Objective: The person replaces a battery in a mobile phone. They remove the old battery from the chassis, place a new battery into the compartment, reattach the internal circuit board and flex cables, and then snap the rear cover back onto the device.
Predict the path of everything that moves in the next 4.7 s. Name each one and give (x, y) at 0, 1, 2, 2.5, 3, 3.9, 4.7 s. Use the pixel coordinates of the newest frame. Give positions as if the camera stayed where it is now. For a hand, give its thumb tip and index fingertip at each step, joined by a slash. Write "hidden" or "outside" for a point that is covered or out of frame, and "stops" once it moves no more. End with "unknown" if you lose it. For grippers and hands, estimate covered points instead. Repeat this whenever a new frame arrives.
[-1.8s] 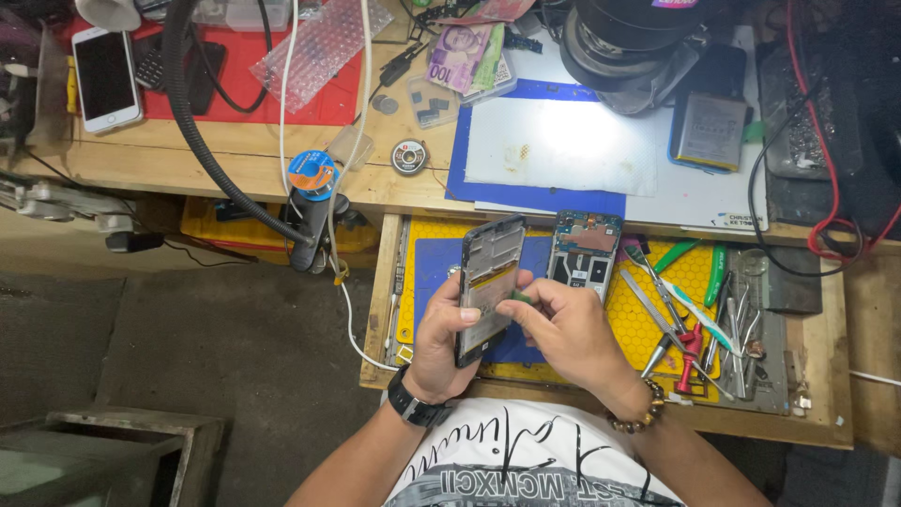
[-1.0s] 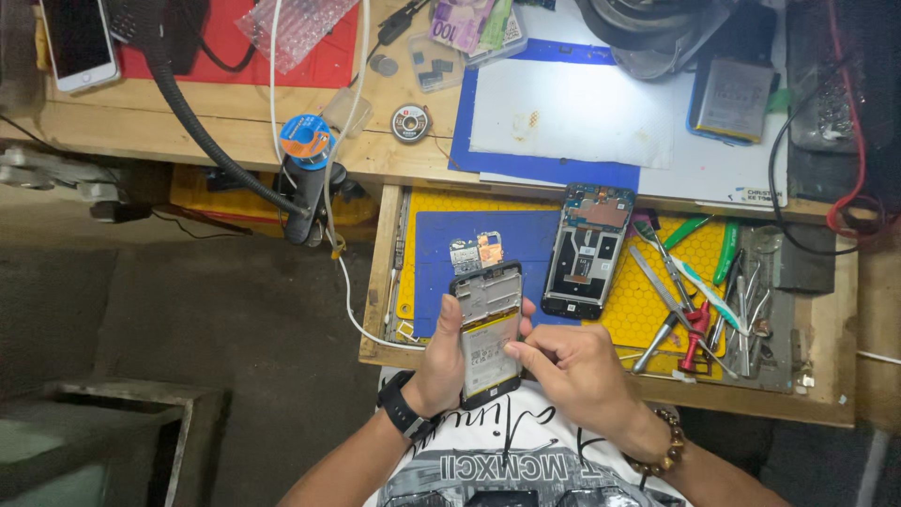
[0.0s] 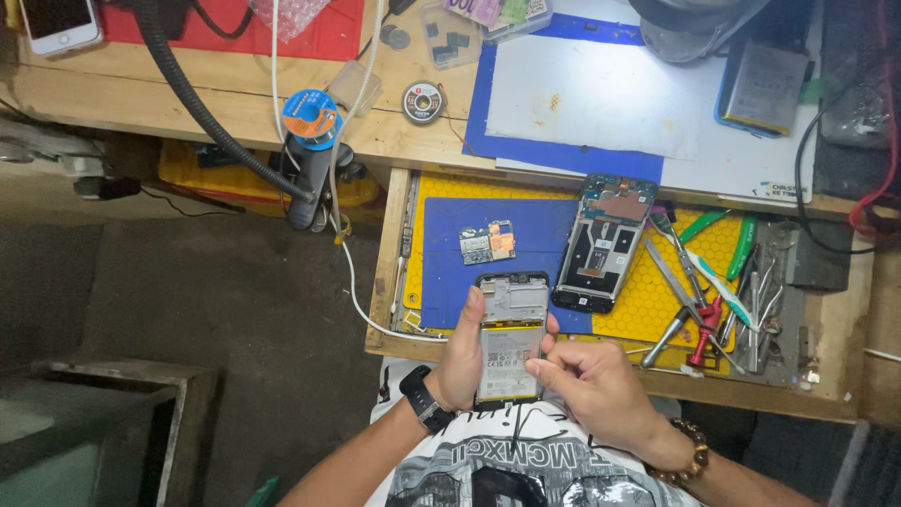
phone chassis with bare silver midframe: (510, 341) (542, 282) (539, 363) (541, 365) (545, 368) (550, 376) (412, 257)
silver battery with yellow edges and green pull tab: (510, 362) (535, 302) (535, 385) (537, 387) (540, 392) (545, 400) (632, 324)
left hand: (467, 286)/(547, 318) (499, 258)/(571, 249) (490, 316)/(574, 339) (494, 316)/(575, 336) (500, 317)/(583, 350) (503, 328)/(589, 355) (341, 206)/(438, 208)
right hand: (534, 368)/(558, 393) (549, 310)/(578, 296) (557, 386)/(589, 407) (559, 393)/(583, 414) (562, 401)/(589, 424) (567, 415)/(599, 436) (661, 328)/(686, 346)

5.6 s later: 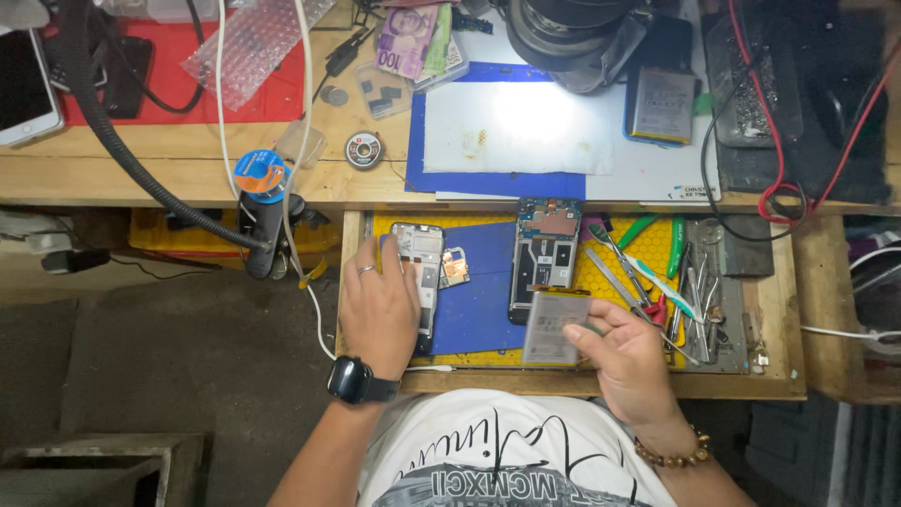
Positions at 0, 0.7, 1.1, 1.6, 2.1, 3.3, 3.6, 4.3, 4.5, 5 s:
silver battery with yellow edges and green pull tab: (556, 327) (536, 307) (532, 303) (531, 302) (530, 311) (533, 310) (529, 312) (538, 309) (538, 315) (531, 298)
left hand: (411, 268)/(390, 235) (530, 312)/(533, 306) (527, 309)/(531, 305) (523, 308)/(529, 309) (521, 295)/(510, 317) (532, 311)/(530, 292) (529, 309)/(529, 292) (535, 301)/(534, 295) (540, 304)/(527, 304) (532, 289)/(520, 281)
right hand: (575, 332)/(570, 309) (545, 338)/(551, 292) (555, 326)/(555, 303) (557, 332)/(540, 309) (538, 343)/(528, 328) (560, 309)/(551, 285) (567, 312)/(548, 284) (563, 303)/(553, 272) (549, 293)/(546, 274) (575, 268)/(585, 221)

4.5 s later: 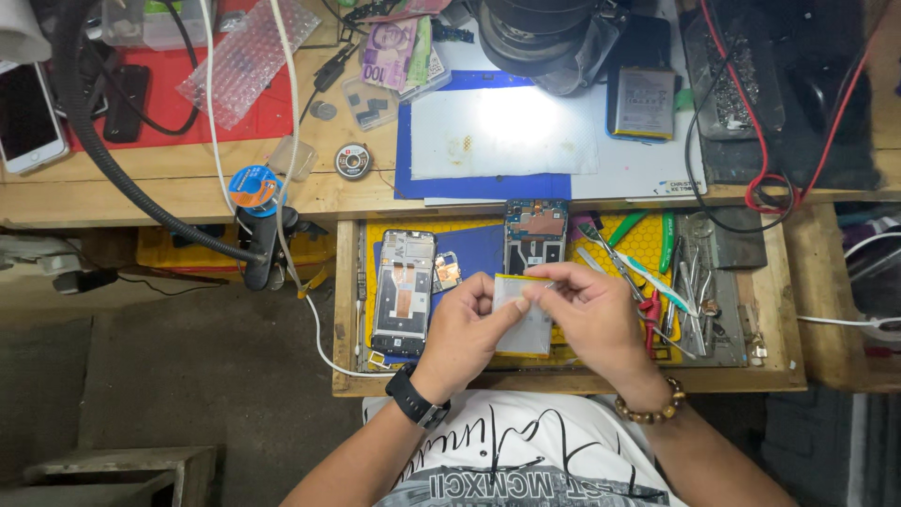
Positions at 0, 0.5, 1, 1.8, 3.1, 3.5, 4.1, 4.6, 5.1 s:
silver battery with yellow edges and green pull tab: (522, 314) (513, 297) (513, 289) (519, 294) (513, 281) (525, 275) (533, 309) (530, 342) (512, 327)
left hand: (523, 303)/(512, 304) (513, 289)/(501, 282) (506, 290)/(481, 288) (494, 277)/(504, 273) (501, 300)/(500, 273) (524, 314)/(481, 261) (506, 307)/(518, 303) (505, 316)/(518, 319) (517, 281)/(498, 244)
right hand: (532, 292)/(529, 273) (550, 264)/(556, 218) (547, 298)/(544, 294) (551, 293)/(546, 290) (551, 297)/(541, 291) (545, 297)/(558, 294) (562, 311)/(545, 303) (543, 328)/(528, 325) (537, 307)/(512, 304)

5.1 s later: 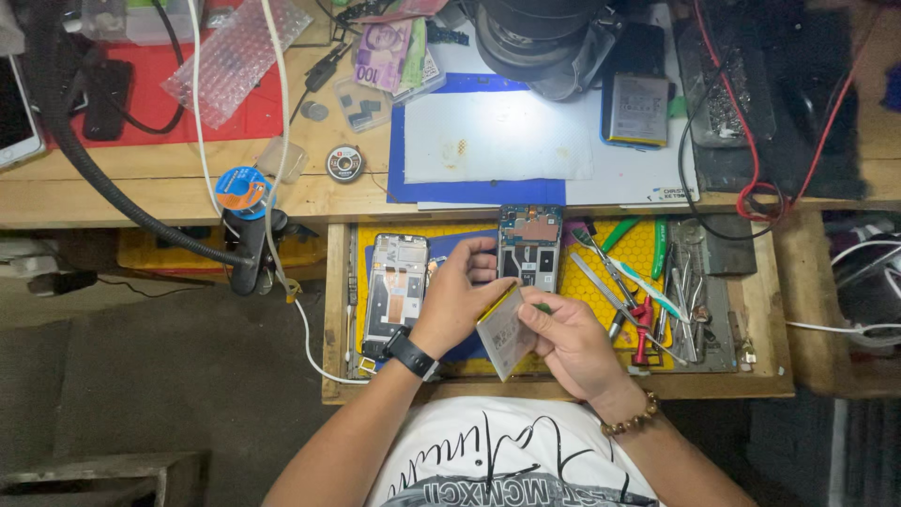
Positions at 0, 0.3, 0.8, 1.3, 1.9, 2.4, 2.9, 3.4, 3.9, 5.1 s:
silver battery with yellow edges and green pull tab: (507, 331) (526, 305) (539, 279) (538, 278) (544, 270) (540, 270) (543, 269) (544, 269) (539, 276) (535, 278)
left hand: (511, 283)/(492, 246) (508, 269)/(509, 247) (505, 277)/(508, 251) (503, 276)/(507, 248) (502, 274)/(504, 248) (500, 279)/(491, 239) (493, 289)/(490, 284) (497, 298)/(495, 282) (507, 287)/(506, 260) (515, 299)/(514, 262)
right hand: (532, 310)/(507, 307) (551, 290)/(535, 279) (564, 270)/(552, 262) (561, 268)/(556, 259) (565, 261)/(567, 254) (553, 267)/(552, 259) (554, 267)/(558, 250) (555, 268)/(559, 251) (555, 270)/(552, 255) (554, 267)/(544, 263)

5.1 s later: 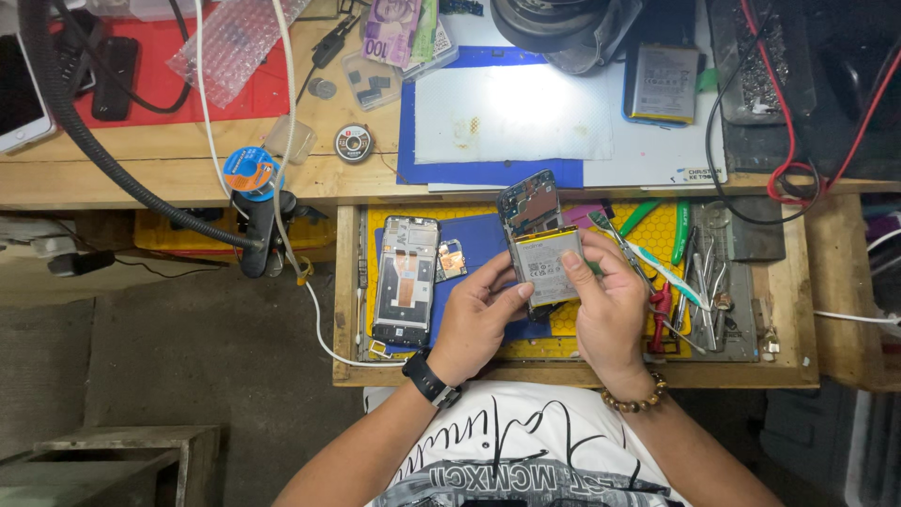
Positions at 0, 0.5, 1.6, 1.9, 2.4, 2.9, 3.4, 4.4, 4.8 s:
silver battery with yellow edges and green pull tab: (549, 266) (545, 265) (533, 273) (537, 269) (534, 274) (534, 297) (536, 307) stops
black phone chassis with copper-shielded circuit board: (538, 242) (534, 245) (529, 262) (534, 255) (531, 263) (533, 280) (536, 287) stops
left hand: (527, 288)/(527, 249) (526, 287)/(523, 249) (515, 291)/(518, 259) (531, 302)/(513, 242) (529, 298)/(512, 244) (525, 284)/(519, 273) (528, 287)/(522, 282) (537, 277)/(530, 265) (540, 271)/(529, 260)
right hand: (569, 256)/(558, 252) (552, 262)/(570, 232) (547, 291)/(561, 229) (563, 289)/(567, 237) (556, 295)/(561, 245) (553, 272)/(554, 264) (551, 274)/(551, 259) (560, 274)/(556, 260) (554, 278)/(549, 262)

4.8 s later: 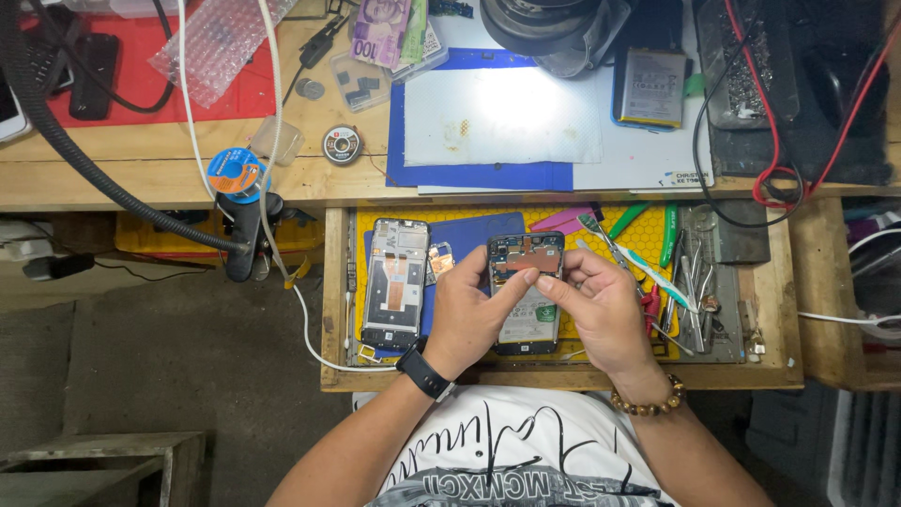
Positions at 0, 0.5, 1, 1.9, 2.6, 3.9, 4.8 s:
left hand: (531, 275)/(519, 265) (530, 273)/(519, 262) (526, 273)/(520, 265) (513, 268)/(516, 269) (497, 270)/(504, 257) stops
right hand: (544, 282)/(539, 266) (543, 281)/(535, 266) (546, 272)/(537, 259) (548, 273)/(539, 263) (536, 283)/(549, 232) (559, 272)/(563, 249) (564, 259)/(567, 249)

